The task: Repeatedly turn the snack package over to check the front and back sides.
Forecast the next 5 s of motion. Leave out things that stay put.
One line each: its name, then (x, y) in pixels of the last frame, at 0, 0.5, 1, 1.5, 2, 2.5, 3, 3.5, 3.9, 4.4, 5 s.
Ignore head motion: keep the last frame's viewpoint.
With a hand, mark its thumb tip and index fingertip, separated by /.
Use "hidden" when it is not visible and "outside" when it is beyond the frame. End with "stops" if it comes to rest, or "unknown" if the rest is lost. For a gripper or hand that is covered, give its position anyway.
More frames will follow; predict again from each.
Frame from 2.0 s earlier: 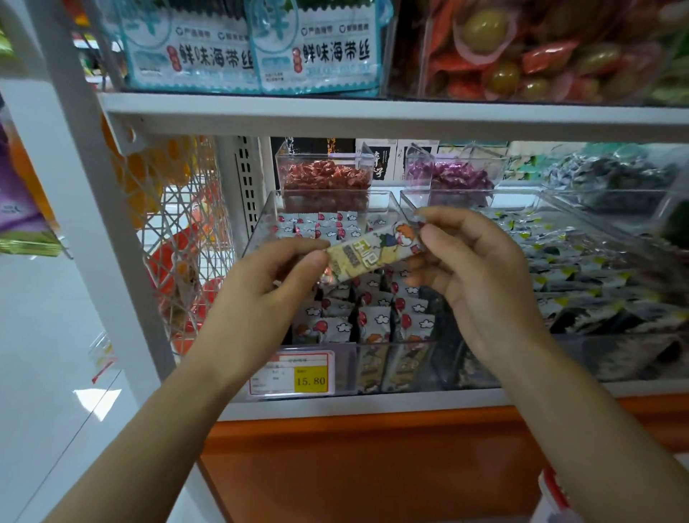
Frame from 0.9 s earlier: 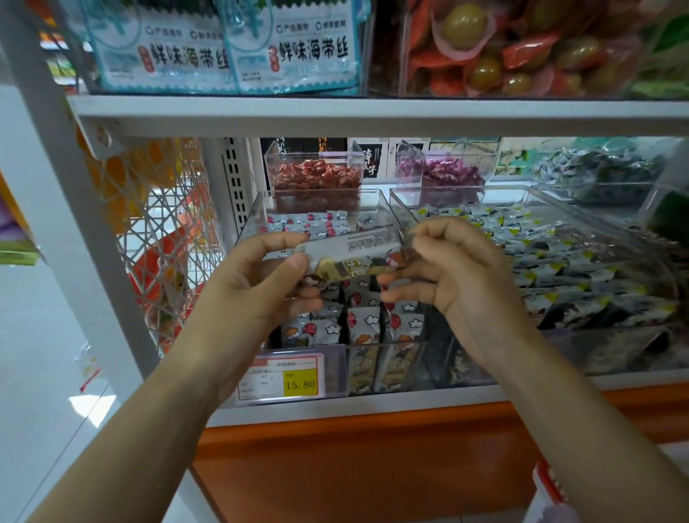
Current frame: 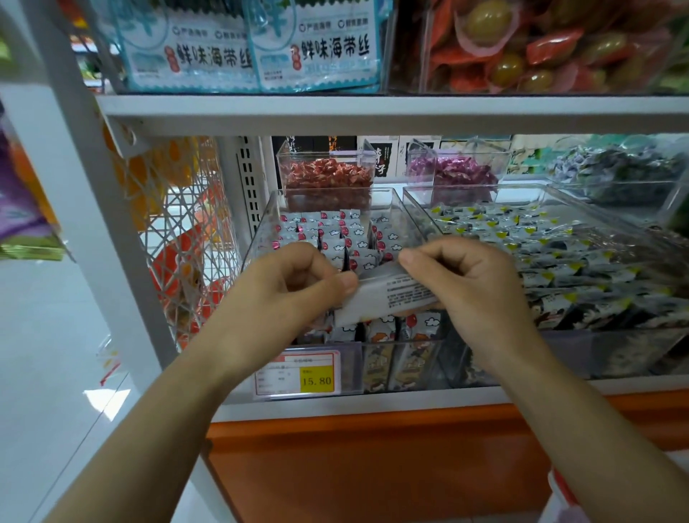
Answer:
cartoon-printed snack packet: (382, 294) (376, 287) (362, 291) (352, 278) (344, 279) (300, 319) (338, 332) stops
cartoon-printed snack packet: hidden hidden hidden hidden hidden hidden (300, 305) (339, 251) (357, 259) (365, 252) (355, 266)
left hand: (360, 275)/(344, 290) (358, 291)/(347, 274) (331, 271)/(342, 246) (312, 253)/(333, 247) (279, 268)/(284, 249) (274, 287)/(279, 249) (266, 280)/(281, 246) (279, 264)/(279, 238) (297, 249)/(317, 264) (305, 266)/(305, 254) (313, 267)/(318, 247)
right hand: (397, 252)/(394, 274) (397, 247)/(391, 272) (398, 288)/(384, 278) (395, 271)/(374, 267) (361, 268)/(371, 226) (276, 328)/(287, 302) (290, 297)/(295, 294) (390, 211)/(382, 220) (415, 262)/(408, 244) (429, 262)/(427, 239) (417, 269)/(408, 258)

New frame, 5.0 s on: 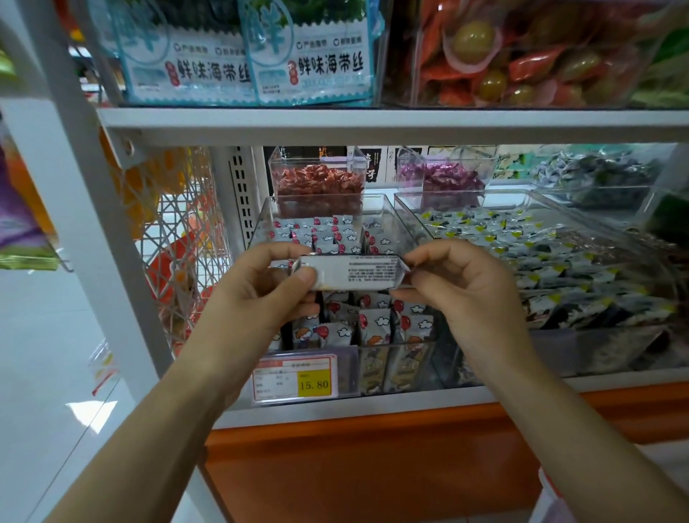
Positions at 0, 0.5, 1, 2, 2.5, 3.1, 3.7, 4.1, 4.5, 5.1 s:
cartoon-printed snack packet: (350, 272) (364, 287) (361, 306) (347, 269) (358, 273) (319, 286) (338, 313) stops
cartoon-printed snack packet: hidden hidden hidden hidden hidden hidden (296, 293) (295, 292) (336, 252) (344, 261)
left hand: (309, 273)/(313, 254) (330, 291)/(333, 255) (334, 283)/(323, 302) (300, 267)/(304, 244) (305, 324)/(295, 319) (295, 328)/(293, 327) (272, 310)/(268, 285) (267, 302)/(267, 277) (273, 263)/(272, 220) (289, 260)/(304, 261)
right hand: (409, 274)/(401, 263) (399, 269)/(398, 276) (391, 274)/(388, 289) (386, 269)/(387, 233) (374, 257)/(383, 234) (306, 271)/(315, 239) (307, 266)/(293, 269) (280, 283)/(286, 281) (379, 218)/(380, 220) (397, 275)/(392, 249)

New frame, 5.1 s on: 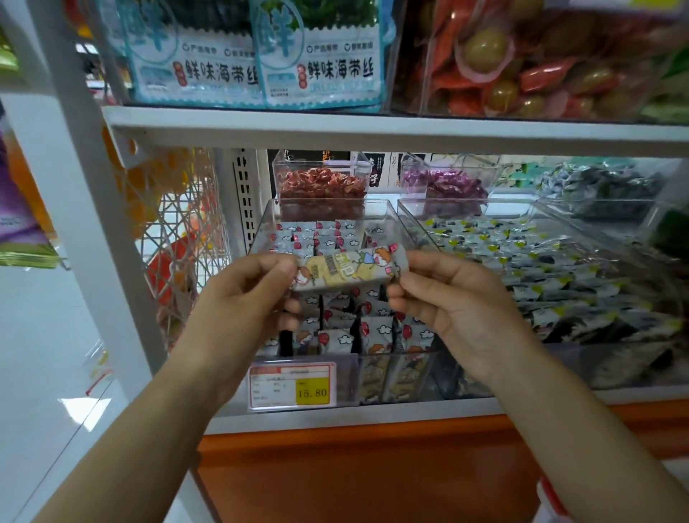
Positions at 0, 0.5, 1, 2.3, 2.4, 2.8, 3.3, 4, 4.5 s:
cartoon-printed snack packet: (347, 267) (363, 263) (353, 274) (349, 309) (350, 303) (361, 306) (340, 260) (345, 266) (305, 272)
left hand: (290, 265)/(305, 266) (309, 295)/(325, 263) (323, 290)/(325, 244) (322, 286)/(328, 296) (336, 306)/(333, 285) (337, 303)/(344, 283) (289, 256)/(292, 238) (306, 330)/(323, 314) (300, 335)/(315, 319)
right hand: (399, 283)/(395, 257) (421, 263)/(416, 248) (399, 263)/(384, 249) (377, 276)/(372, 291) (378, 272)/(374, 287) (407, 282)/(389, 288) (378, 272)/(381, 232) (361, 246)/(370, 230) (294, 242)/(308, 218)

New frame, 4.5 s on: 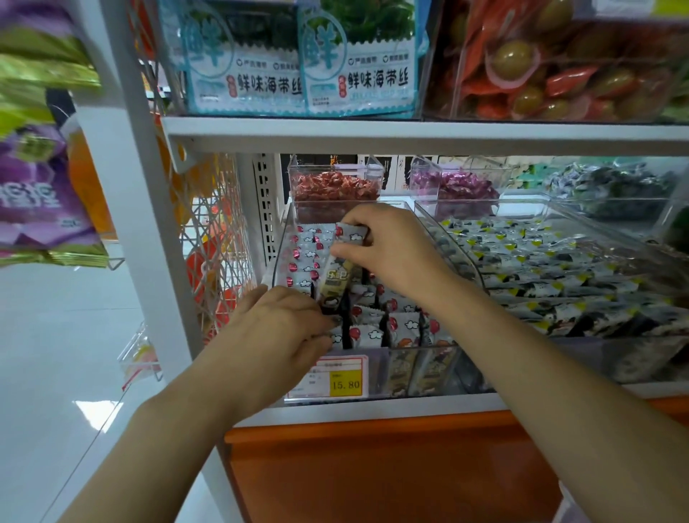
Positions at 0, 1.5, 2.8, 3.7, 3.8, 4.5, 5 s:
cartoon-printed snack packet: (339, 270) (363, 298) stops
cartoon-printed snack packet: hidden (383, 268) (391, 265) (390, 302) (389, 302) (395, 234) (350, 254)
left hand: (335, 329)/(346, 315) (332, 274)/(339, 257) (346, 264)/(353, 250) (354, 279)/(345, 302) (353, 277)/(344, 304) (314, 267)/(311, 242) (337, 292)/(329, 287)
right hand: (325, 242)/(336, 219) (432, 244)/(426, 254) (426, 268)/(431, 259) (407, 273)/(406, 282) (407, 273)/(408, 282) (414, 219)/(412, 214) (357, 231)/(356, 215)

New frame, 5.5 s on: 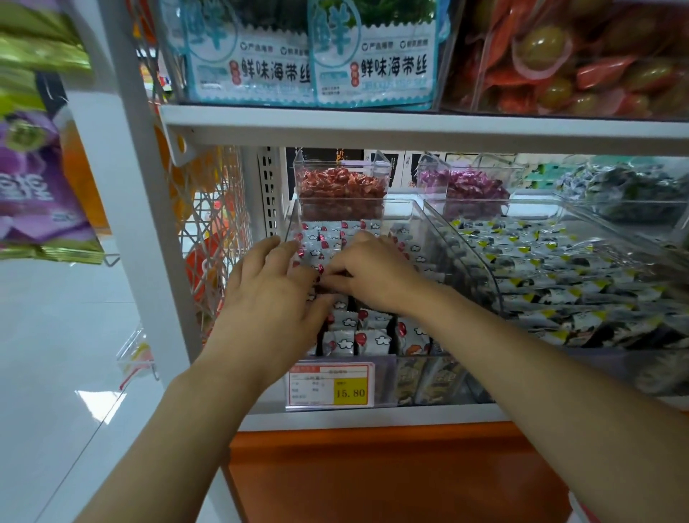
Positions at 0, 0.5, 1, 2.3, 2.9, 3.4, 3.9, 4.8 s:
cartoon-printed snack packet: (328, 281) (357, 280) stops
cartoon-printed snack packet: hidden (327, 260) (384, 233) (405, 255) (399, 266) (423, 286) (402, 309) (405, 298)
left hand: (331, 288)/(318, 261) (315, 282)/(307, 254) (321, 258)/(318, 220) (342, 275)/(339, 235) (355, 272)/(350, 240) (381, 296)/(381, 238) (360, 278)/(357, 303) (356, 279)/(368, 268)
right hand: (317, 277)/(325, 280) (317, 261)/(325, 261) (424, 206)/(426, 211) (455, 251)/(455, 251) (433, 261)/(440, 268) (441, 255)/(445, 281) (415, 275)/(416, 289) (430, 276)/(419, 288)

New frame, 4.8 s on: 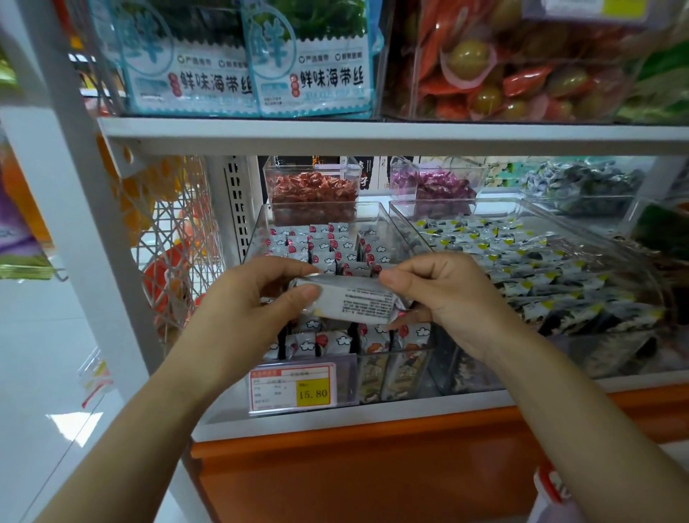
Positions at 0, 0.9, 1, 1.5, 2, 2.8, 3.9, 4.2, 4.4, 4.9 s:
cartoon-printed snack packet: (350, 299) (303, 249) (299, 255) (288, 271) (288, 271) hidden hidden hidden hidden hidden
cartoon-printed snack packet: hidden hidden hidden (296, 244) (304, 232) (352, 264) (348, 264) (360, 285) (372, 291) (357, 316)
left hand: (311, 283)/(323, 271) (290, 281)/(268, 233) (291, 282)/(267, 232) (292, 287)/(269, 232) (290, 283)/(266, 229) (292, 263)/(319, 274) (314, 286)/(320, 258) (334, 304)/(333, 258) (348, 309)/(347, 267) (328, 298)/(323, 315)
right hand: (382, 276)/(374, 288) (291, 248)/(309, 237) (283, 256)/(300, 242) (306, 229)/(294, 233) (306, 202)/(305, 209) (410, 265)/(398, 248) (411, 259)/(400, 250) (388, 264)/(381, 254) (398, 255)/(393, 276) (376, 275)/(373, 293)

